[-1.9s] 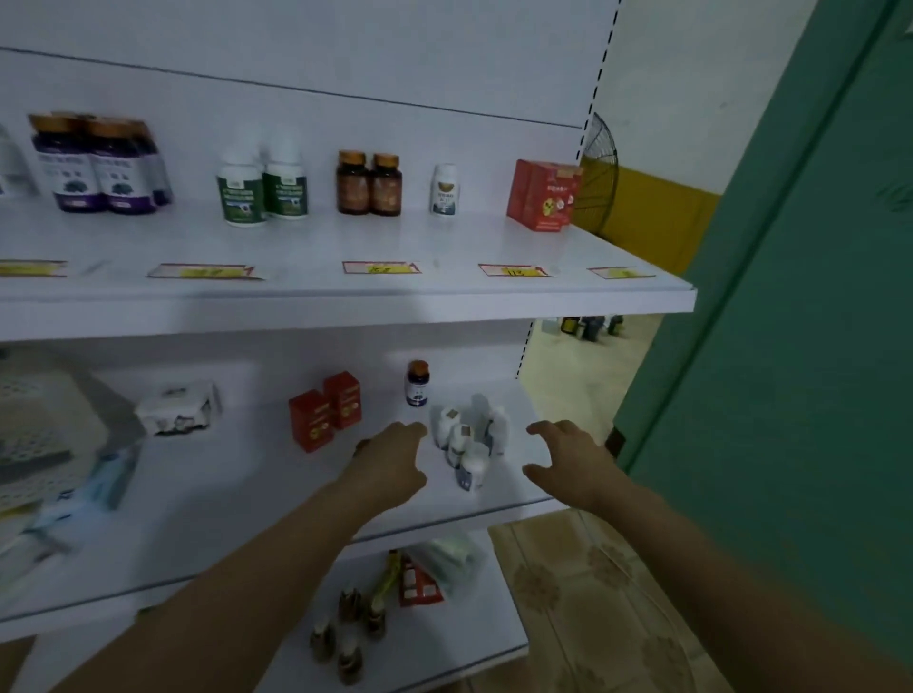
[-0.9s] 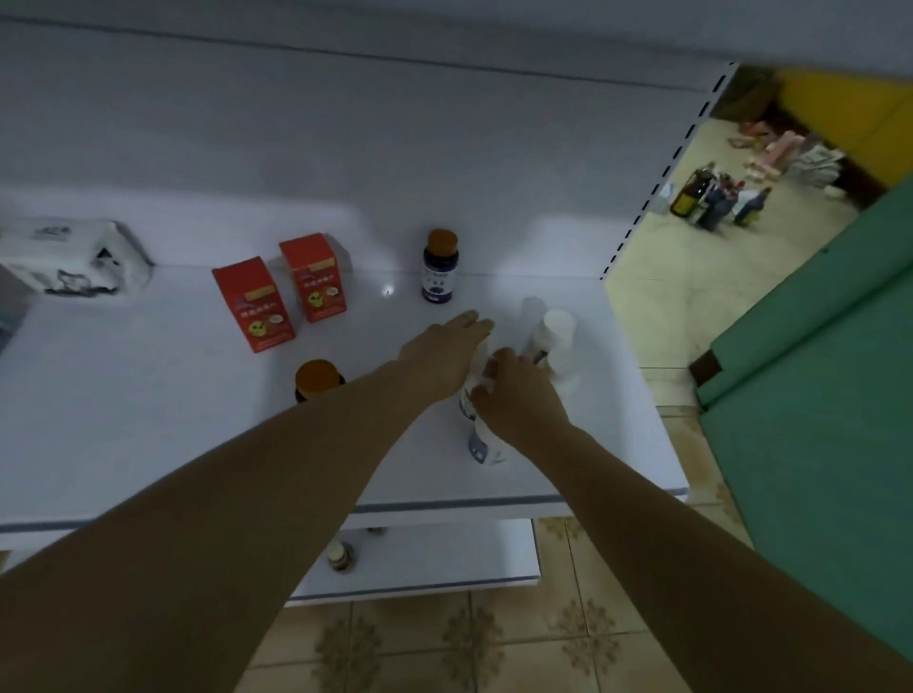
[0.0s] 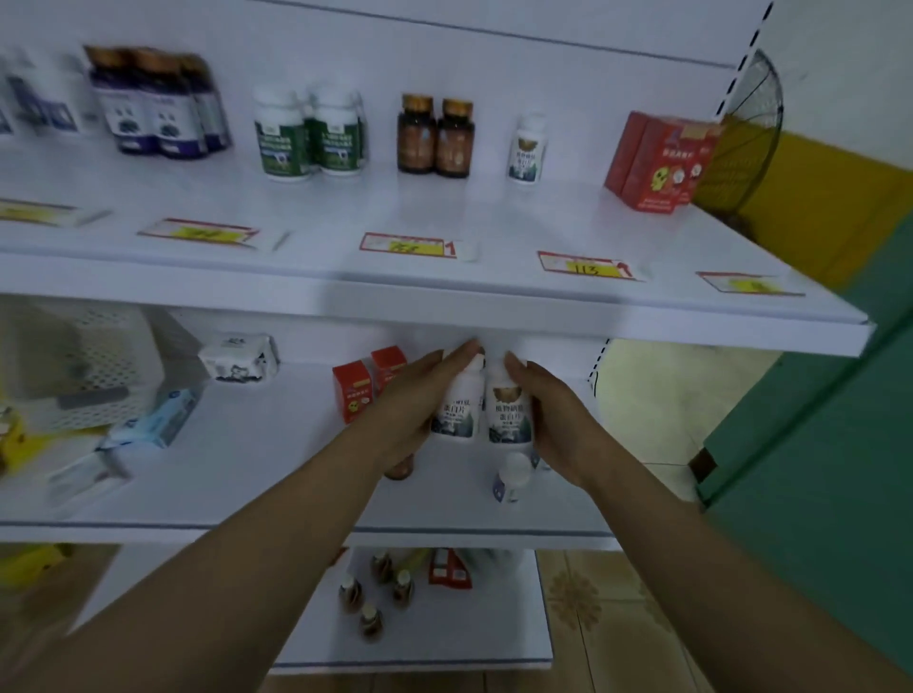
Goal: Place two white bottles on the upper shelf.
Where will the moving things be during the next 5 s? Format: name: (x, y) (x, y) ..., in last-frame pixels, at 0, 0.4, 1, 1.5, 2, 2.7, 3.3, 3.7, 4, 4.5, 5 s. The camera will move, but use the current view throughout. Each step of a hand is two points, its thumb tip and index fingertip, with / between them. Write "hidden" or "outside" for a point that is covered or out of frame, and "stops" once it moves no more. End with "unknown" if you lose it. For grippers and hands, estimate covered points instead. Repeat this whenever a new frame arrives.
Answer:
white bottle with mountain-print label: (458, 402) (442, 364) (490, 115) (547, 142) (571, 123) (535, 151) stops
white bottle with mountain-print label: (508, 404) (540, 376) (612, 142) (653, 143) (609, 149) (572, 147) stops
left hand: (480, 343)/(491, 356) (486, 255)/(505, 295) outside/(596, 25) (583, 135)/(557, 105) (589, 128)/(577, 89) (538, 180)/(522, 147) (541, 184)/(527, 156) (542, 192)/(525, 156) (543, 192)/(527, 157) (523, 187)/(504, 170) (537, 193)/(516, 180)
right hand: (501, 356)/(478, 363) (540, 287)/(492, 312) outside/(543, 53) (629, 108)/(618, 108) (602, 152)/(600, 128) (564, 149)/(564, 135) (556, 160)/(571, 138) (555, 162)/(577, 140) (551, 167)/(576, 140) (569, 178)/(574, 174) (608, 188)/(619, 173)

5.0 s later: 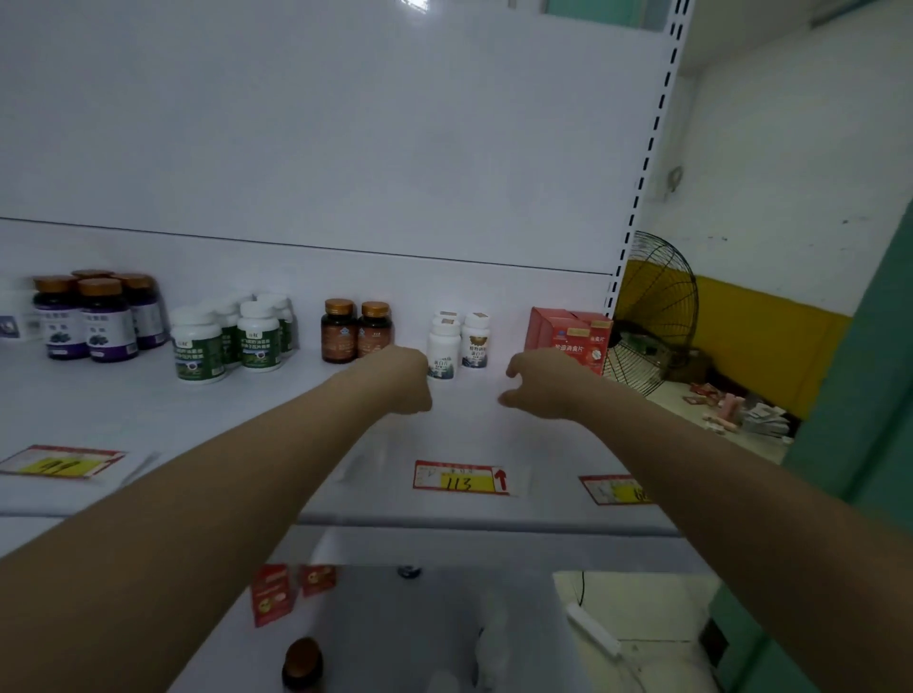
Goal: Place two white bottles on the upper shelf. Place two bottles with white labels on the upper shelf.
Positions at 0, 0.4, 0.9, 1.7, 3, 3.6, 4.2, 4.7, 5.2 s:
white bottle with blue and white label: (444, 683) (444, 683) (444, 683) outside (344, 675) outside outside outside outside
white bottle with blue and white label: (492, 660) (492, 660) (492, 660) (490, 658) outside (145, 493) outside outside outside
left hand: (428, 398)/(413, 383) (499, 461)/(468, 433) outside outside/(446, 661) (379, 613)/(389, 595) (3, 433)/(23, 464) outside outside outside
right hand: (495, 392)/(511, 373) (526, 461)/(524, 419) outside/(497, 646) (477, 653)/(508, 625) (470, 578)/(436, 599) (134, 359)/(71, 396) outside outside outside

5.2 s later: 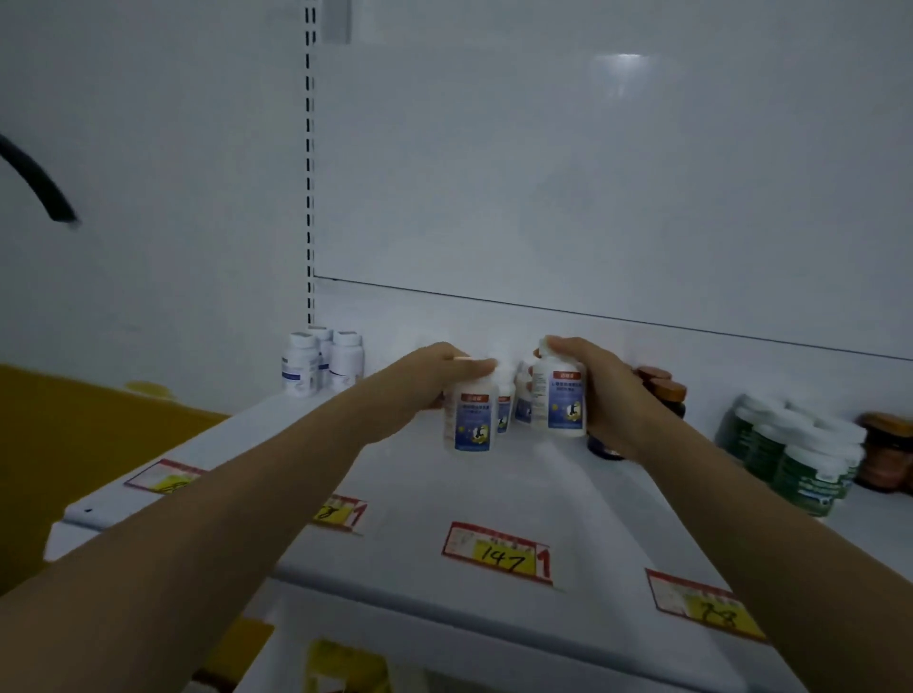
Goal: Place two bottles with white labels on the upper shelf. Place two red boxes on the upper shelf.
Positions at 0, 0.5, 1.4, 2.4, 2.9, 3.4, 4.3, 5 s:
white bottle with blue and white label: (471, 412) (490, 417) (499, 414) (494, 414) stops
white bottle with blue and white label: (558, 391) (549, 421) (538, 406) (534, 404) stops
left hand: (494, 359)/(479, 377) (516, 398)/(500, 390) (497, 452)/(496, 417) (483, 453)/(471, 419) (476, 465)/(455, 439) outside/(687, 641) outside outside
right hand: (542, 343)/(530, 352) (541, 388)/(540, 387) (518, 416)/(553, 393) (526, 433)/(553, 421) (563, 462)/(586, 450) outside unknown

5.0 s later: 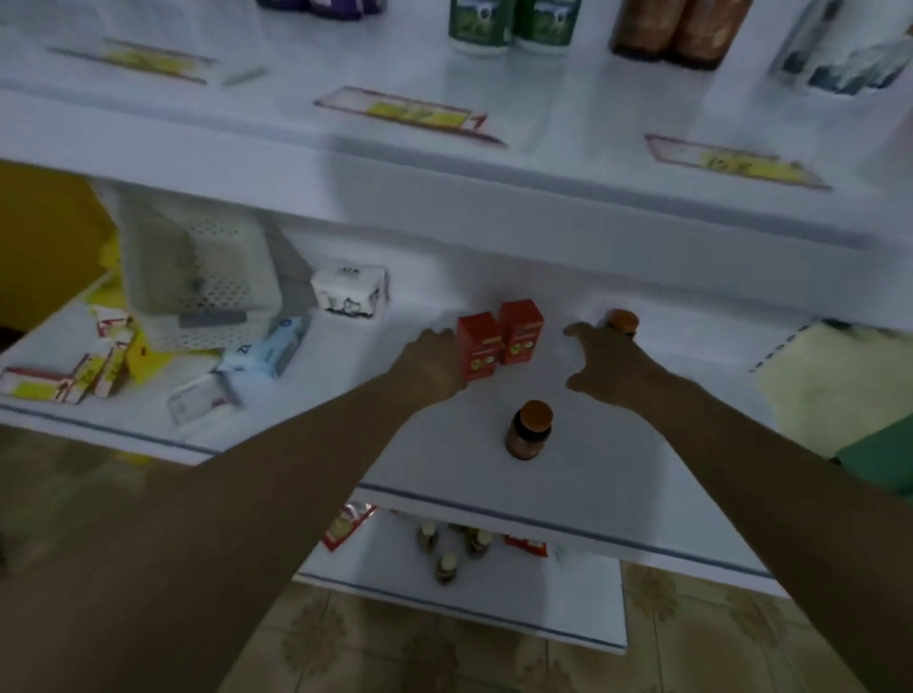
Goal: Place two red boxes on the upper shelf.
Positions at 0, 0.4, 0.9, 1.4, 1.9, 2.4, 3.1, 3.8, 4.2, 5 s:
red box with cartoon chick: (479, 346) (479, 345) (469, 344) (457, 365) outside hidden hidden outside outside outside
red box with cartoon chick: (521, 332) (516, 332) (523, 325) (564, 354) hidden hidden hidden outside outside outside
left hand: (467, 371)/(446, 336) (478, 357)/(460, 312) (488, 333)/(462, 317) (465, 320)/(471, 316) unknown
right hand: (571, 379)/(564, 324) (527, 346)/(525, 303) (516, 327)/(541, 296) (571, 301)/(538, 307) unknown

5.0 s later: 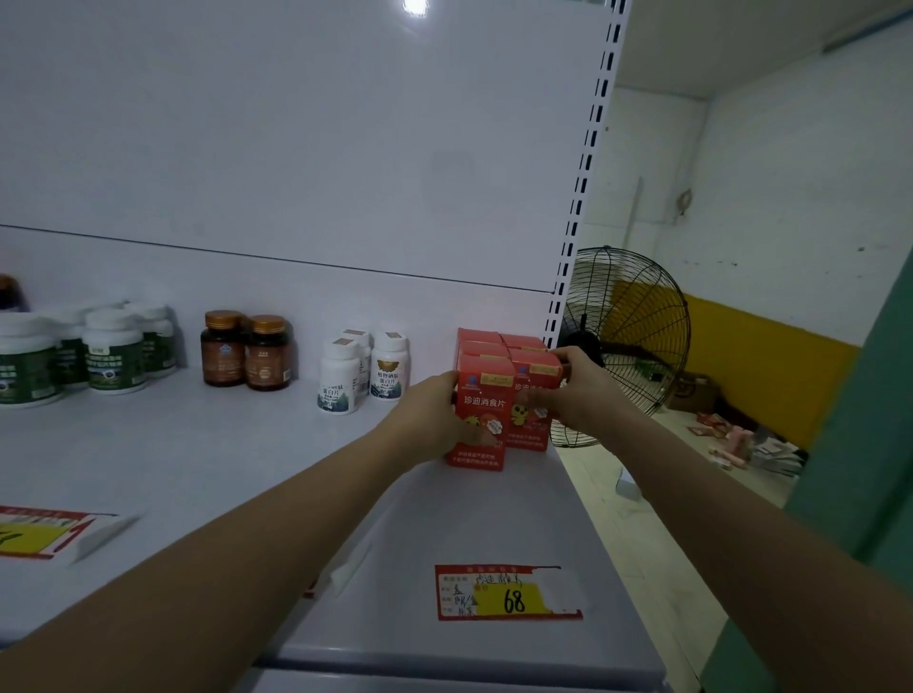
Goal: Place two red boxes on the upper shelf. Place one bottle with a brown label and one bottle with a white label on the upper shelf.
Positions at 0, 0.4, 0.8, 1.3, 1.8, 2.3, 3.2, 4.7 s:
red box with cartoon chick: (531, 402) (532, 397) (531, 396) (530, 397) (534, 394) (510, 411) (434, 464) (434, 464)
left hand: (498, 435)/(486, 388) (493, 433)/(483, 396) (492, 432)/(480, 401) (497, 433)/(481, 396) (435, 463)/(401, 430) (250, 528)/(256, 498) outside outside
right hand: (513, 396)/(538, 359) (515, 391)/(536, 365) (516, 390)/(542, 366) (513, 390)/(541, 369) (518, 396)/(534, 410) (367, 395)/(430, 435) outside outside

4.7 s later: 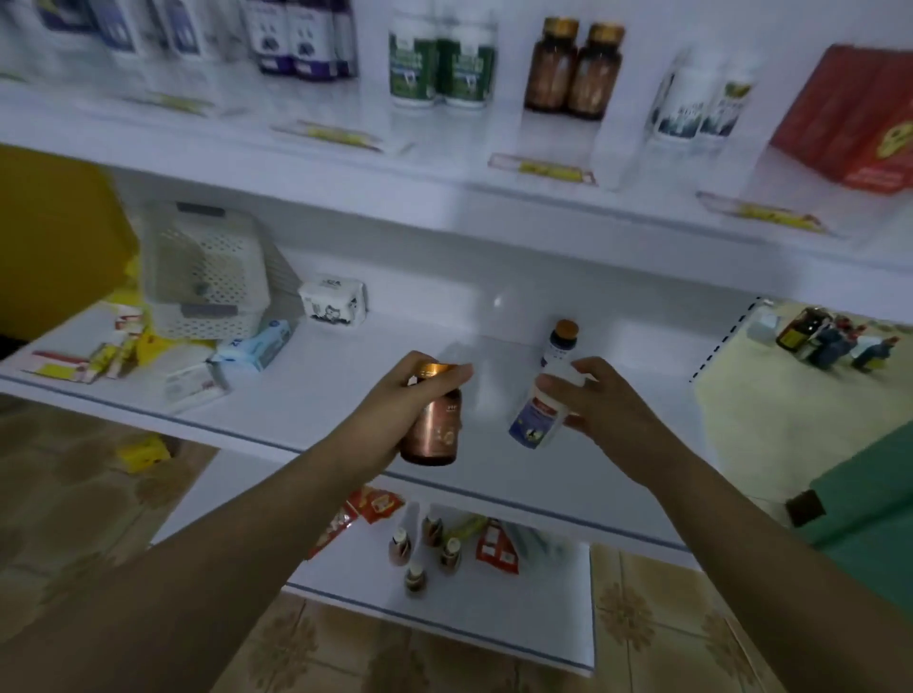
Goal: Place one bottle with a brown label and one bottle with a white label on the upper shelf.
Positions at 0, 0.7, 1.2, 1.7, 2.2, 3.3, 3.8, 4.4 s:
white bottle with blue and white label: (544, 406) (341, 319) hidden outside outside (174, 22) (158, 17) (158, 17)
brown bottle with orange cap: (432, 416) (166, 274) outside outside outside (76, 63) outside (478, 62)

